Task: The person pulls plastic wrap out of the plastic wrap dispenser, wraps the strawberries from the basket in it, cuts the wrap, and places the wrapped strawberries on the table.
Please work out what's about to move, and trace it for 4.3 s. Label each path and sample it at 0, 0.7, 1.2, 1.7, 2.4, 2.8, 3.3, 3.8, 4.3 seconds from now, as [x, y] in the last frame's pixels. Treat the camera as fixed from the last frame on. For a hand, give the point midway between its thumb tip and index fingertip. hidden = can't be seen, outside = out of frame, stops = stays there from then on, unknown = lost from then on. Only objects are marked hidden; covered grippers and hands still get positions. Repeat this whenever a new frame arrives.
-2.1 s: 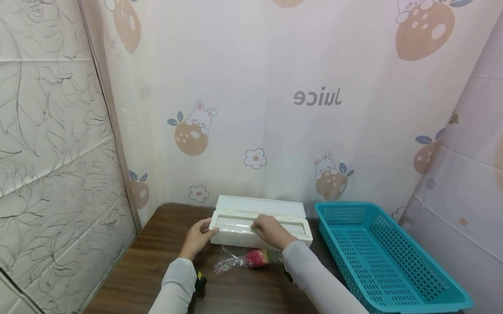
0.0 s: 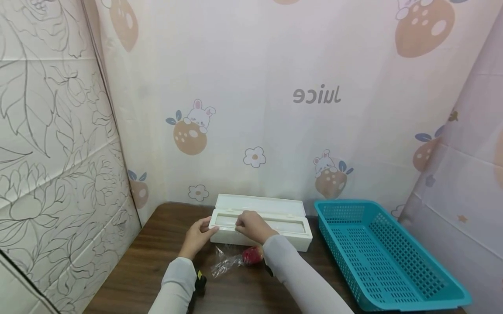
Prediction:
green slide cutter tab: hidden [234, 227] hidden hidden [223, 228] [221, 228] [217, 227] [212, 226] [211, 227]
right hand: [244, 229] [241, 229] [237, 227] [234, 228] [232, 227] [229, 225] [224, 226] stops

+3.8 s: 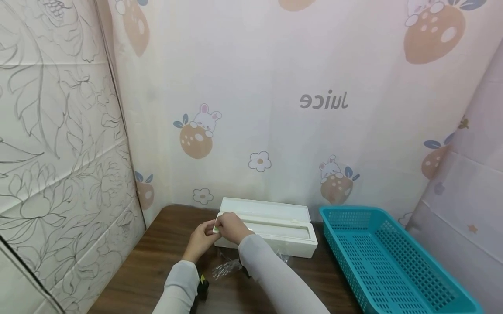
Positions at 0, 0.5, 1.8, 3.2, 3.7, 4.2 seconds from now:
red strawberry: [253, 261] [253, 261] [253, 261] [263, 272] [265, 283] [266, 287]
clear plastic wrap sheet: [229, 266] [229, 266] [246, 258] [260, 264] [263, 270] [264, 273]
left hand: [227, 228] [226, 229] [246, 249] [268, 275] [270, 286] [269, 291]
right hand: [224, 228] [225, 230] [270, 245] [273, 274] [274, 284] [274, 286]

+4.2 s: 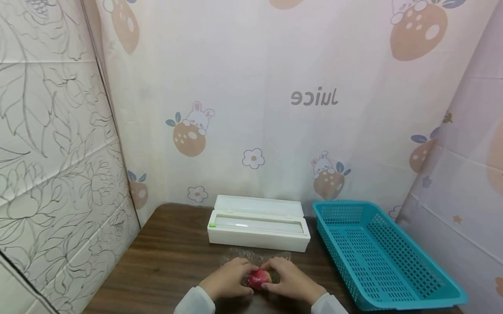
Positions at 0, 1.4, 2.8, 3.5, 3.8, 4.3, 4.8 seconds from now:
red strawberry: [259, 279] [259, 279] [263, 271] [263, 270] [263, 269] stops
clear plastic wrap sheet: [258, 266] [257, 277] [261, 270] [262, 270] [263, 268] stops
left hand: [264, 285] [264, 282] [267, 272] [268, 268] stops
right hand: [268, 280] [270, 274] [271, 275] [272, 271] [272, 269] [271, 275] [272, 269]

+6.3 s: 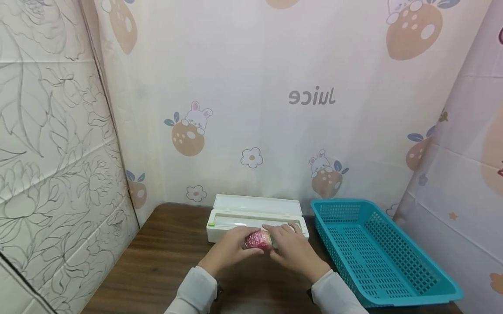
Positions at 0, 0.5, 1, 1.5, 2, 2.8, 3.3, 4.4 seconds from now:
left hand: [271, 243] [268, 238] [264, 232] [267, 233] [271, 233] [271, 238] stops

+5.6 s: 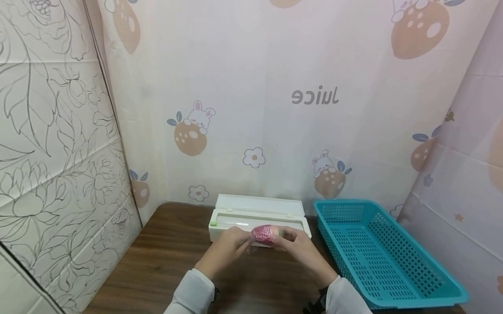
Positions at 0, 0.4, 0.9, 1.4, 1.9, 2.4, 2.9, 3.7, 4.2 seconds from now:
left hand: [263, 242] [260, 235] [264, 237] [270, 239] [270, 231] [271, 230] [267, 227] [265, 244] [267, 240]

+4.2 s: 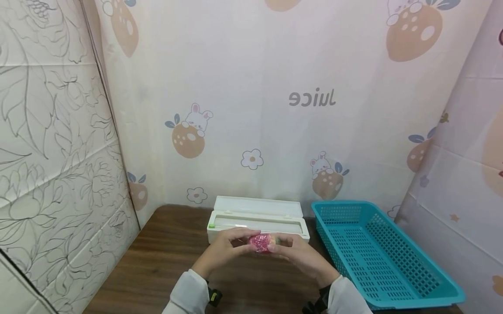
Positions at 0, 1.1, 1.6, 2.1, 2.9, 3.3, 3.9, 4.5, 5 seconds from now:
left hand: [265, 242] [261, 240] [262, 241] [265, 244] [272, 246] [271, 245] [273, 242] [277, 243] [268, 241]
right hand: [273, 243] [277, 235] [272, 237] [272, 238] [269, 241] [272, 234] [275, 227] [270, 232] [271, 238]

